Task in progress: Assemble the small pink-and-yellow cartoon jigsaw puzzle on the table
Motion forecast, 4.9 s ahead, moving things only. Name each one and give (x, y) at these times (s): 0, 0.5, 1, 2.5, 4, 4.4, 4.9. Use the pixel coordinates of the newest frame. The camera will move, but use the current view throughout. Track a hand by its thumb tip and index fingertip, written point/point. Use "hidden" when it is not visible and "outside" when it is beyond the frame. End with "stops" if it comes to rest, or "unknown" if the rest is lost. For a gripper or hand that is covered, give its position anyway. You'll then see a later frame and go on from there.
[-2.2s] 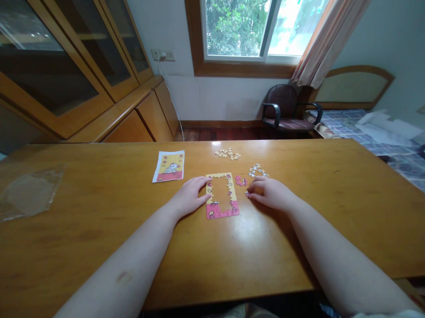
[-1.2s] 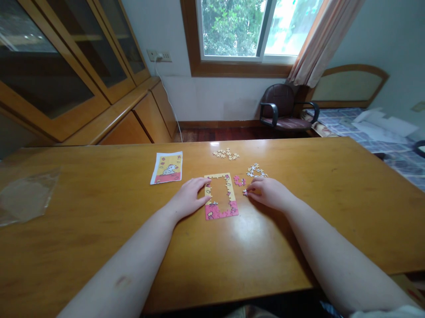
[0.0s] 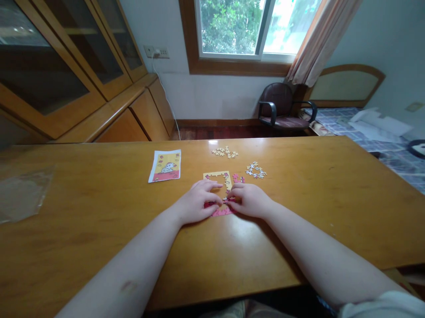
pink puzzle piece with dark markings: (242, 179) (242, 179) (242, 179) (245, 185) (223, 198) (223, 198) (221, 201)
left hand: (217, 206)/(222, 207) (218, 208)/(223, 207) (218, 207)/(224, 205) (213, 196)/(217, 194) (220, 202)/(220, 198) (220, 202)/(220, 199) (212, 198)/(217, 194)
right hand: (229, 203)/(227, 201) (235, 201)/(232, 202) (233, 205)/(228, 204) (248, 187)/(246, 191) (229, 202)/(228, 199) (228, 202)/(225, 202) (225, 203)/(222, 205)

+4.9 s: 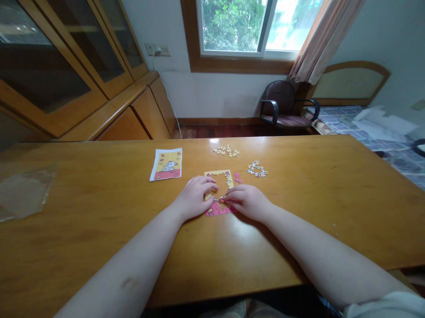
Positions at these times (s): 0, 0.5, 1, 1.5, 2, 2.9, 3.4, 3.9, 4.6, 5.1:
pink puzzle piece: (238, 180) (238, 180) (238, 180) (238, 180) (238, 180) (238, 180) (238, 180) (240, 184) (243, 189) (238, 193)
left hand: (213, 196)/(218, 192) (214, 199)/(218, 192) (215, 199)/(219, 192) (213, 201)/(221, 205) (212, 202)/(221, 205) (213, 201)/(221, 206) (213, 201)/(221, 204) (214, 198)/(221, 199) stops
right hand: (226, 202)/(223, 204) (224, 203)/(221, 205) (223, 204)/(221, 205) (230, 202)/(228, 205) (229, 203)/(226, 204) (228, 204)/(224, 203) (236, 188)/(234, 189) (241, 186)/(239, 188) (246, 189)/(243, 192) (242, 194)/(241, 195)

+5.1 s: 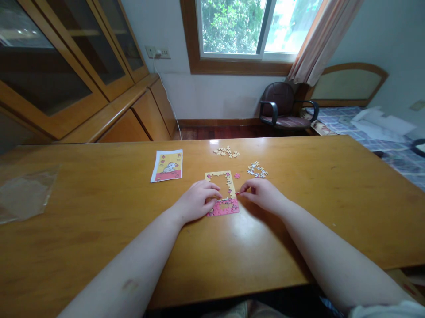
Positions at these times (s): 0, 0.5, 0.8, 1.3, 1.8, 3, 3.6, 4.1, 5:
pink puzzle piece: (238, 193) (228, 204) (227, 205) (227, 205) (228, 206) (228, 205) (228, 205) hidden hidden
pink puzzle piece: (237, 176) (237, 176) (237, 176) (237, 176) (237, 176) (242, 184) (240, 188) (229, 201) (224, 205)
left hand: (214, 199)/(221, 201) (217, 202)/(223, 202) (220, 208)/(225, 203) (220, 208)/(225, 204) (220, 210)/(227, 209) (218, 211)/(219, 180) (217, 206)/(218, 181) stops
right hand: (242, 195)/(241, 196) (231, 205)/(232, 208) (231, 205)/(231, 207) (230, 205)/(232, 208) (235, 204)/(238, 212) (242, 184)/(241, 186) (241, 189)/(242, 189) (233, 202)/(231, 201) (230, 212)/(223, 210)

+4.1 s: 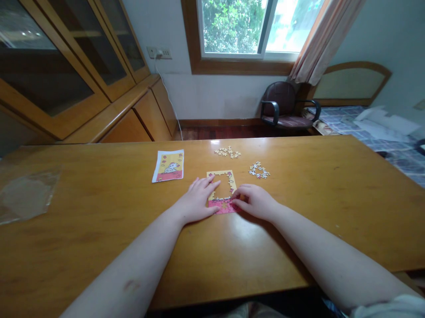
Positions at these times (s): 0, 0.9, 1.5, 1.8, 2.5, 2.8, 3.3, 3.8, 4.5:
pink puzzle piece: (231, 201) (225, 206) (224, 207) (223, 206) hidden hidden hidden hidden hidden
pile of white puzzle pieces: (259, 170) (259, 170) (259, 170) (259, 170) (259, 170) (259, 170) (259, 170) (259, 170) (249, 184)
left hand: (218, 207)/(220, 183) (220, 207)/(220, 184) (220, 208)/(220, 184) (220, 207)/(221, 184) (215, 199)/(220, 183) (215, 200)/(216, 177) (217, 207)/(217, 181) (218, 202)/(217, 178) (217, 197)/(214, 173)
right hand: (235, 202)/(233, 202) (232, 212)/(225, 210) (229, 217)/(224, 212) (226, 220)/(225, 212) (226, 218)/(228, 209) (231, 204)/(232, 197) (235, 207)/(237, 200) (234, 200)/(235, 193) (240, 195)/(244, 175)

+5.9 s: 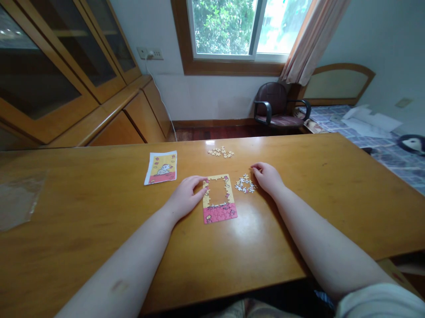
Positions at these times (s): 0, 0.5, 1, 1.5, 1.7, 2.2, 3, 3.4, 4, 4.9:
white puzzle piece: hidden hidden (252, 188) (252, 193) (246, 193) (239, 201) (239, 199) (240, 199) (239, 200) (233, 200)
left hand: (206, 188)/(207, 180) (206, 188)/(208, 181) (206, 188)/(208, 181) (206, 188)/(208, 181) (206, 188)/(208, 181) (203, 197)/(212, 182) (207, 196)/(211, 184) (207, 196)/(211, 184) (207, 197)/(210, 184) (201, 202)/(213, 185)
right hand: (254, 169)/(250, 169) (257, 173)/(258, 174) (255, 188)/(248, 186) (253, 194)/(254, 191) (249, 195)/(244, 191) (237, 195)/(234, 197) (241, 198)/(237, 199) (244, 201)/(239, 196) (247, 203)/(243, 199) (239, 202)/(235, 199)

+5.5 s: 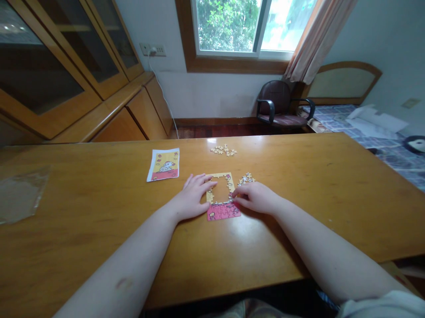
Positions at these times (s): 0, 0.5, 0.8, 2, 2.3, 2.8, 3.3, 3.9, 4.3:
white puzzle piece: (232, 199) (227, 200) (224, 200) stops
left hand: (207, 202)/(217, 184) (208, 202)/(217, 184) (207, 202)/(216, 184) (210, 206)/(220, 198) (213, 208)/(220, 202) (212, 201)/(217, 194) stops
right hand: (235, 200)/(232, 200) (234, 205)/(228, 205) (231, 208)/(226, 205) (231, 207)/(227, 204) (246, 180)/(245, 182) (256, 176)/(254, 175) (255, 180)/(252, 181) (258, 182)/(248, 183) (254, 184)/(254, 184)

